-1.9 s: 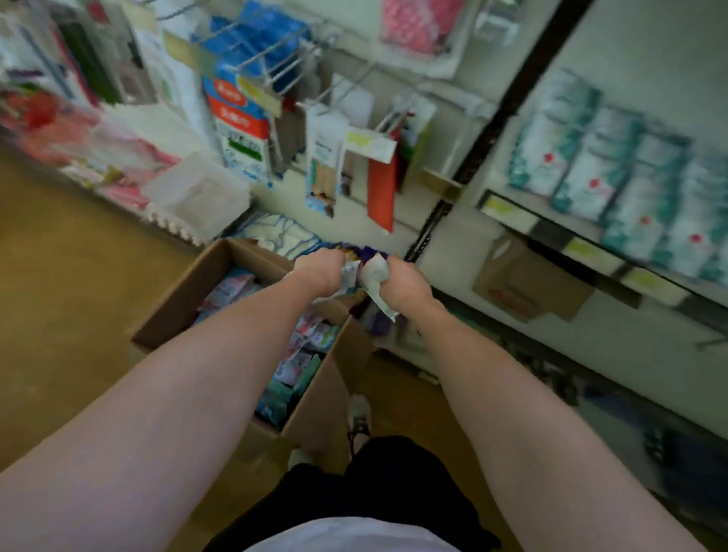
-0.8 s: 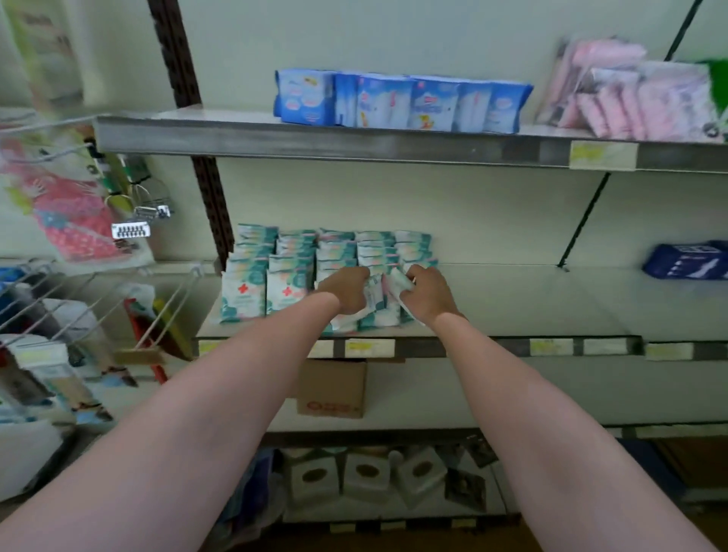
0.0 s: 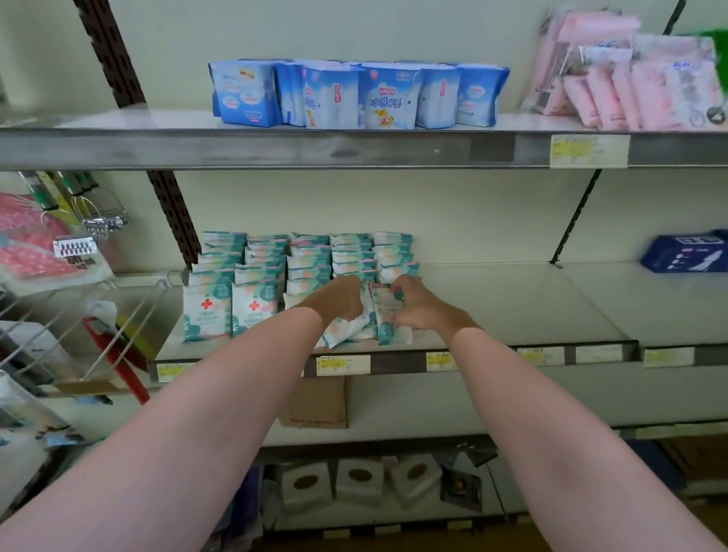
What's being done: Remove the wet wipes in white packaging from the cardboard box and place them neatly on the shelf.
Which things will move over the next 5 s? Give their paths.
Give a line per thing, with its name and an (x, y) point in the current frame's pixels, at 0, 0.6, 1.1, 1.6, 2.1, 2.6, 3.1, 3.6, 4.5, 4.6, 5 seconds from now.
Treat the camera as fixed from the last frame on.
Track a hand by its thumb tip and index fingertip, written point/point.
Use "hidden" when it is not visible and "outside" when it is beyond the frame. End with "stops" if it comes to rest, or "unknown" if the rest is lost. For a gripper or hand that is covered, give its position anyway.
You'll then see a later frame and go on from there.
white and teal wet wipes pack: (388, 313) (386, 317) (391, 309) (398, 307) (401, 300) (393, 308) (393, 313) stops
left hand: (347, 310)/(352, 297) (347, 310)/(353, 299) (356, 311)/(360, 299) (350, 308)/(350, 293) (344, 309)/(346, 294) (344, 312)/(348, 293) (348, 314)/(353, 296) (354, 307)/(350, 291) (351, 309)/(351, 293) (360, 301)/(346, 291) (340, 317)/(363, 276)
right hand: (394, 321)/(391, 293) (387, 330)/(386, 285) (396, 305)/(387, 285) (396, 310)/(408, 289) (399, 298)/(410, 280) (403, 303)/(405, 272) (403, 308)/(405, 288) (386, 314)/(389, 291) (384, 330)/(387, 304) stops

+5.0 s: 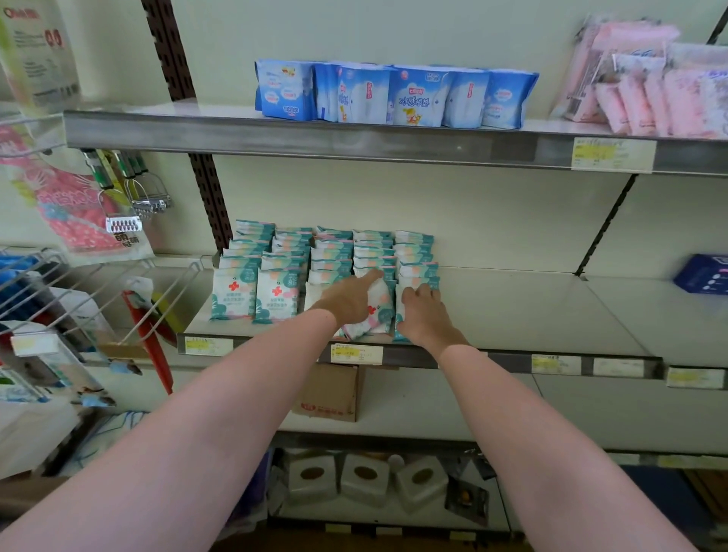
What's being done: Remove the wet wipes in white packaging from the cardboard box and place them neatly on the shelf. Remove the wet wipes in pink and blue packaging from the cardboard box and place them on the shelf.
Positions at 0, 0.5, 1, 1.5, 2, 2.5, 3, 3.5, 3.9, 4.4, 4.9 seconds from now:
left hand: (357, 307)/(382, 270) (367, 311)/(361, 273) (366, 310)/(372, 283) (335, 321)/(343, 294) (121, 461)/(130, 442) outside outside outside outside outside outside
right hand: (399, 321)/(406, 297) (400, 320)/(406, 296) (398, 320)/(407, 297) (372, 322)/(380, 304) (186, 441)/(196, 409) outside outside outside outside outside outside

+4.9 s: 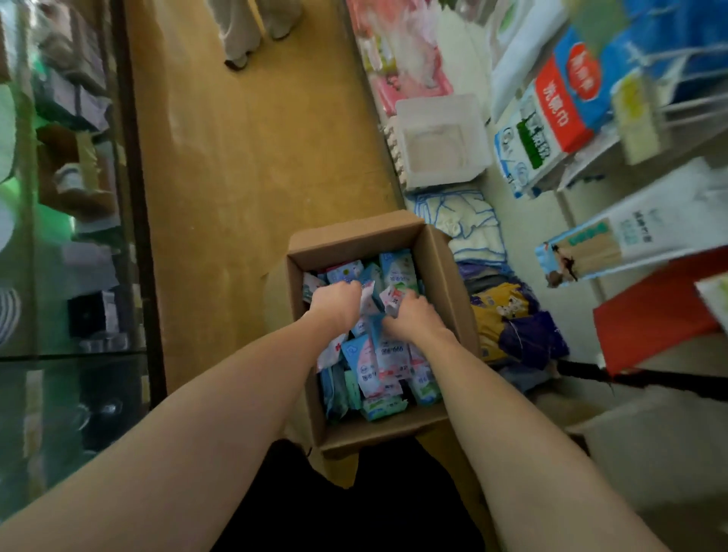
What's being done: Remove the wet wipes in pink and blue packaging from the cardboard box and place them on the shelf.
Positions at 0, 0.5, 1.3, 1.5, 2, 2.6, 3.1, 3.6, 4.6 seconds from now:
white and teal wet wipes pack: (366, 298) (440, 346) outside outside outside outside outside stops
pink and blue wet wipes pack: (392, 303) (486, 383) outside outside outside outside outside hidden outside
left hand: (348, 301)/(348, 295) (468, 342)/(446, 334) outside unknown
right hand: (381, 315)/(409, 294) (462, 368)/(531, 367) outside outside outside outside outside unknown

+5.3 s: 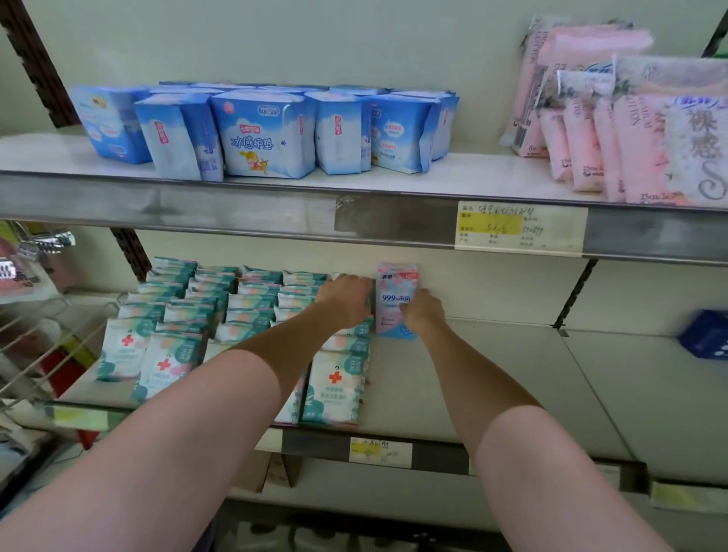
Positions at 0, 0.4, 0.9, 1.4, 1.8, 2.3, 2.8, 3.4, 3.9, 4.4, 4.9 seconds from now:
left hand: (367, 299)/(368, 292) (361, 301)/(362, 295) (311, 327)/(317, 318) (85, 500)/(98, 478) outside outside outside outside outside outside outside
right hand: (402, 304)/(414, 302) (406, 307)/(419, 300) (362, 321)/(377, 311) (147, 485)/(166, 460) outside outside outside outside outside outside outside

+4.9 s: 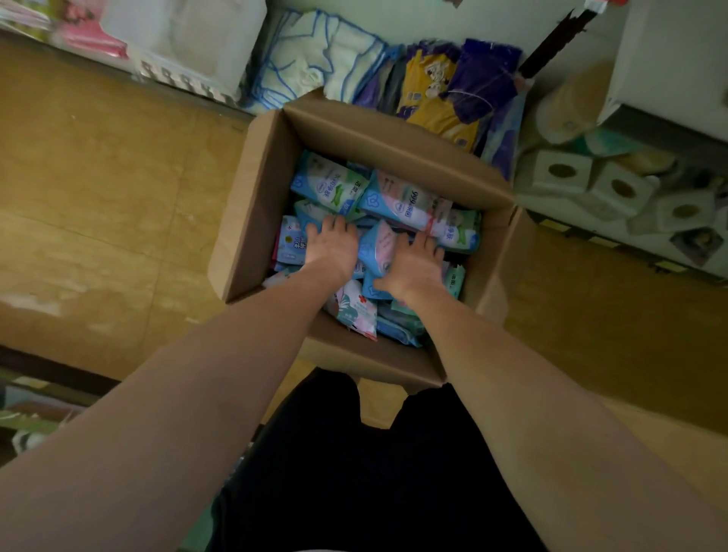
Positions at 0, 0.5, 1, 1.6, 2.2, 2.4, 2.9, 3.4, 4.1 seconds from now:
pink and blue wet wipes pack: (355, 250) (359, 238) (476, 186) (426, 224) (395, 248) (399, 253) (561, 220) outside hidden
pink and blue wet wipes pack: (383, 250) (403, 251) (483, 279) (483, 279) (445, 218) (448, 223) (682, 216) outside hidden
left hand: (339, 256)/(344, 225) (341, 251)/(344, 217) (453, 213)/(452, 178) (404, 239)/(394, 226) (388, 259)/(382, 238) (387, 265)/(387, 242) (541, 240)/(537, 226) outside unknown
right hand: (374, 285)/(404, 240) (378, 280)/(435, 223) (565, 229)/(550, 221) (506, 273)/(502, 272) (437, 243)/(460, 230) (445, 248)/(465, 230) (640, 248)/(658, 200) outside unknown

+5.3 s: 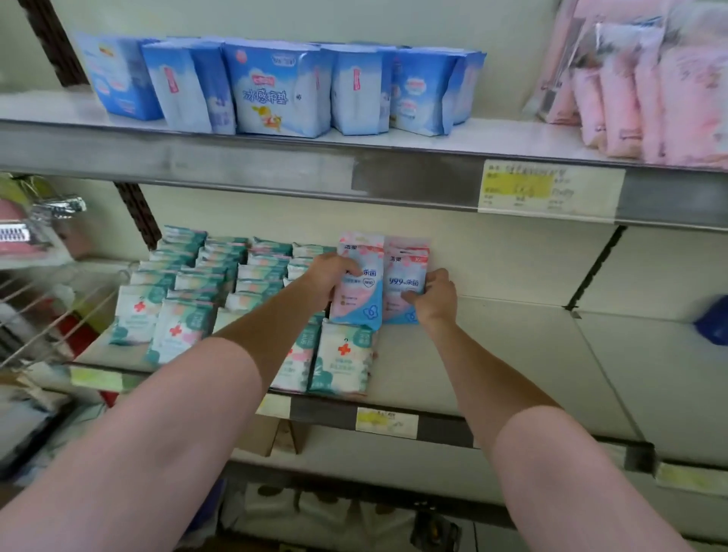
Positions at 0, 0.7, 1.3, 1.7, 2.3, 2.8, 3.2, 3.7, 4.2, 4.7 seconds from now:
pink and blue wet wipes pack: (359, 281) (409, 294) (404, 297) (404, 297) (404, 297) hidden hidden hidden hidden hidden
left hand: (361, 278)/(362, 266) (395, 283)/(395, 260) (378, 280)/(374, 265) (332, 302)/(332, 293) (26, 462)/(22, 460) outside outside outside outside outside
right hand: (400, 297)/(423, 284) (435, 291)/(447, 288) (442, 297)/(445, 293) (406, 315)/(408, 310) (106, 450)/(111, 440) outside outside outside outside outside

